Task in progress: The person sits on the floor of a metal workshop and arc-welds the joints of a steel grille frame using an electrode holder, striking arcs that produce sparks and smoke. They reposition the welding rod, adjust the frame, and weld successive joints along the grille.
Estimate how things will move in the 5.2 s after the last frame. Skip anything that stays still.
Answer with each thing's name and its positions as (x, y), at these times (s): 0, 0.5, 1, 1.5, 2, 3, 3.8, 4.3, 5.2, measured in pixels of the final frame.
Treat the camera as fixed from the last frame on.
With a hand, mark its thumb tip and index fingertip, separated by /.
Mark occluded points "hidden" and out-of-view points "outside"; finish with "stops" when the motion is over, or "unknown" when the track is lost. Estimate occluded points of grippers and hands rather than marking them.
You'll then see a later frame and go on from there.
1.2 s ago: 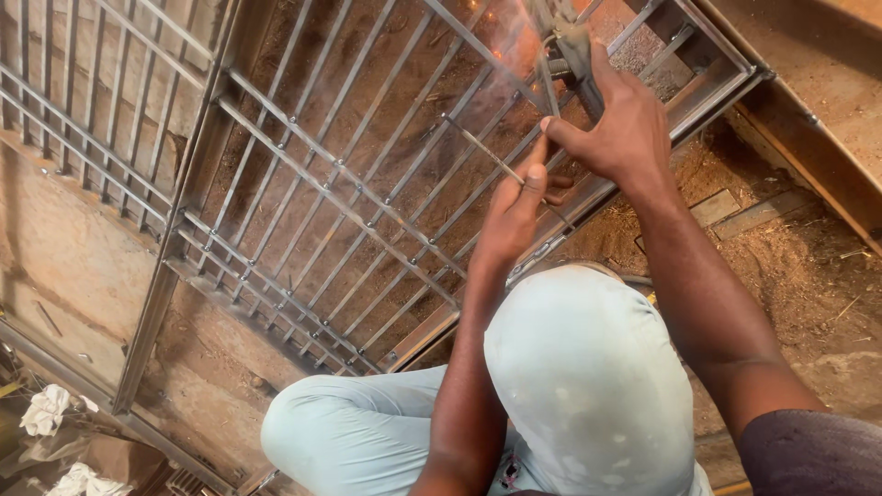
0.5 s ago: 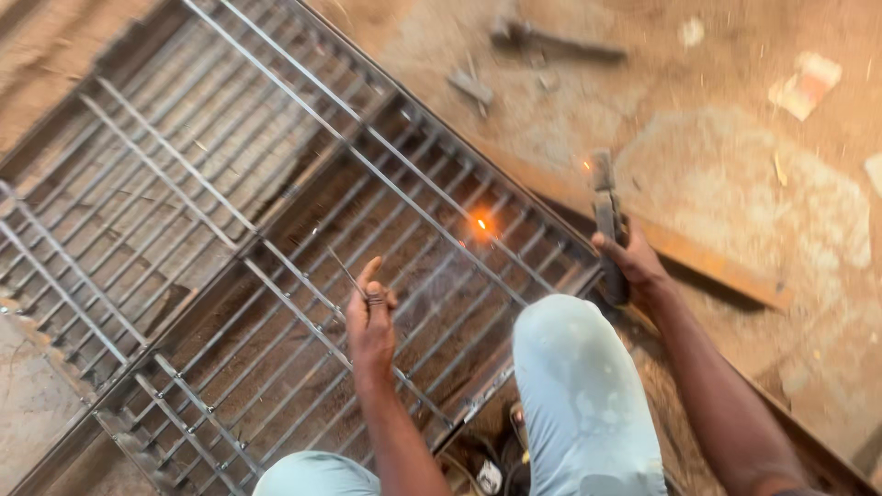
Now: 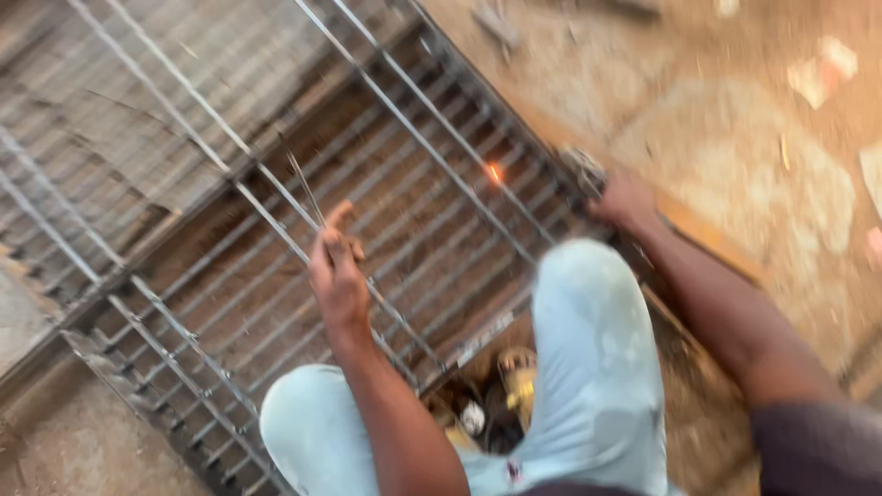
electrode holder: (590, 179) (616, 146) (611, 176) (551, 182) (499, 161) (594, 216) (541, 300) (535, 289) (574, 262)
thin welding rod: (316, 209) (361, 193) (348, 222) (375, 185) (329, 206) hidden (486, 234) (494, 225) (474, 228)
left hand: (328, 231)/(346, 207) (357, 201)/(362, 197) (359, 213)/(361, 211) (397, 172)/(398, 177) (360, 185)/(362, 191) (433, 223)/(433, 209) (549, 335)/(546, 323) (543, 327)/(541, 312) (490, 217)/(494, 224)
right hand: (588, 198)/(610, 178) (608, 167)/(615, 136) (604, 195)/(621, 180) (545, 186)/(530, 161) (499, 201)/(498, 168) (575, 215)/(586, 184) (537, 328)/(547, 289) (534, 322)/(548, 286) (570, 313)/(564, 241)

